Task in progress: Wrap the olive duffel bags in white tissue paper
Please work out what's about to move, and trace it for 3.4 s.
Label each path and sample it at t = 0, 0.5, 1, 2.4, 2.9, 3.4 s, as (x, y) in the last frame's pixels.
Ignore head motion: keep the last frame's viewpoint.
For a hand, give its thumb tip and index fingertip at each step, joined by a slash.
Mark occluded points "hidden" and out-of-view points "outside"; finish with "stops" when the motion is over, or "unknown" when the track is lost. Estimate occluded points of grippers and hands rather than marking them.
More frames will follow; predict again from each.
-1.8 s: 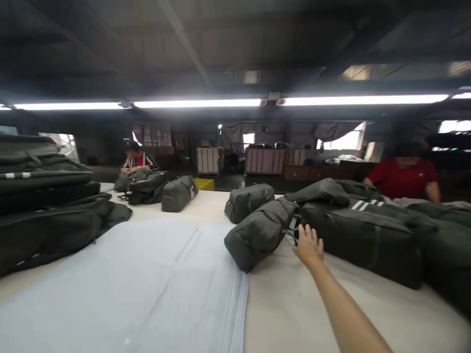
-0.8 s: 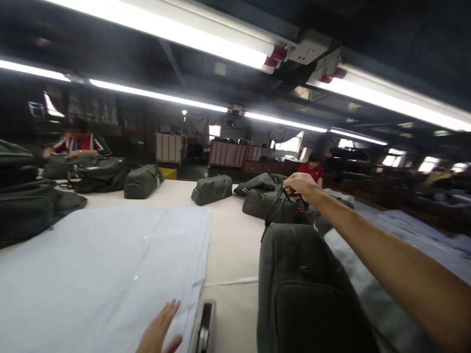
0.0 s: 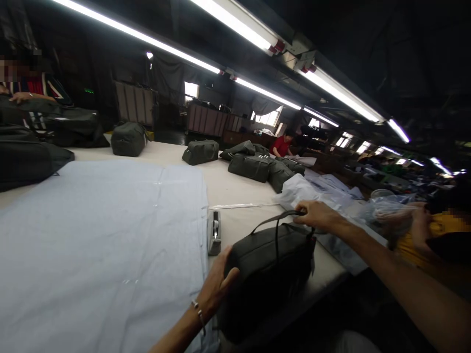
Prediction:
olive duffel bag: (266, 279) (304, 280) (310, 271) (292, 278) (304, 286) (292, 308)
left hand: (237, 267)/(231, 247) (300, 225)/(295, 221) (294, 216)/(289, 220) (282, 243)/(267, 219) (272, 231)/(274, 231) (276, 238)/(276, 238)
right hand: (296, 220)/(296, 212) (302, 217)/(295, 218) (308, 218)/(300, 209) (308, 256)/(309, 257) (327, 229)/(327, 232) (306, 259)/(294, 247)

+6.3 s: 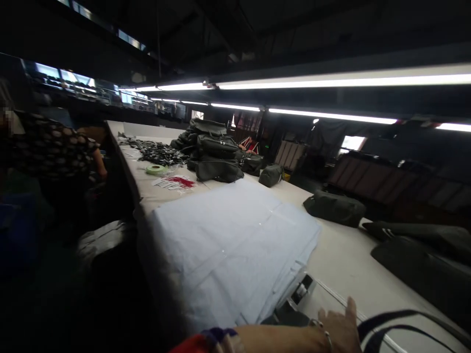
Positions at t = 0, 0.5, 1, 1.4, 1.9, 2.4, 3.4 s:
olive duffel bag: hidden hidden (241, 199) (225, 202) (226, 202) (227, 208) (221, 201)

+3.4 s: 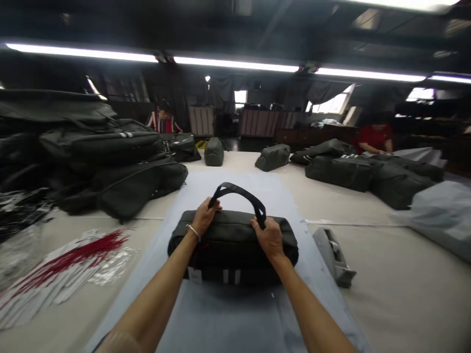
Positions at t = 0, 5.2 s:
right hand: (255, 220)/(257, 220) (249, 192)/(248, 189)

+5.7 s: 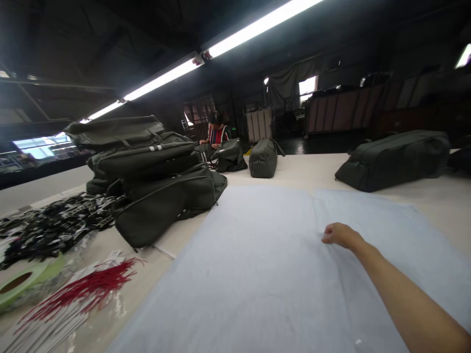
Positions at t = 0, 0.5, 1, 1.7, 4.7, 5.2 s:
white tissue paper sheet: (287, 275) outside hidden hidden hidden hidden

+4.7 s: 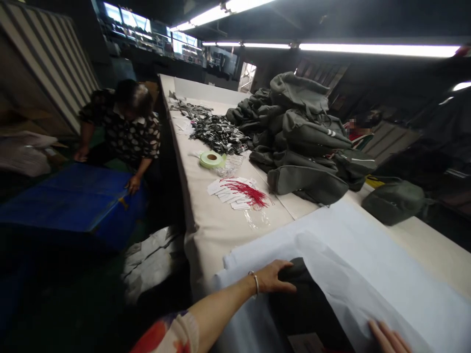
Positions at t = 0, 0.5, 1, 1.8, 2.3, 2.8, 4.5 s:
olive duffel bag: (316, 314) (303, 265) (323, 342) outside stops
white tissue paper sheet: hidden hidden (372, 317) outside outside outside outside
left hand: (300, 299)/(296, 266) (299, 284)/(296, 275) (290, 279)/(291, 276) (289, 259)/(290, 262) (204, 328)/(196, 322) outside outside

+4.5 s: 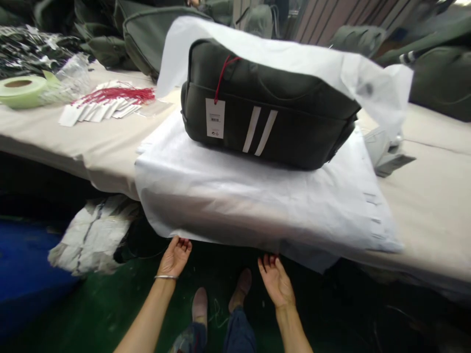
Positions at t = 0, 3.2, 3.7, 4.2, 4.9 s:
white tissue paper sheet: (269, 196) (305, 64) (284, 94) (273, 91) (276, 104)
left hand: (179, 235)/(178, 235) (342, 24)/(325, 34) unknown
right hand: (277, 259)/(277, 256) (344, 55)/(319, 75) (339, 64)/(318, 81) (343, 55)/(329, 69) outside

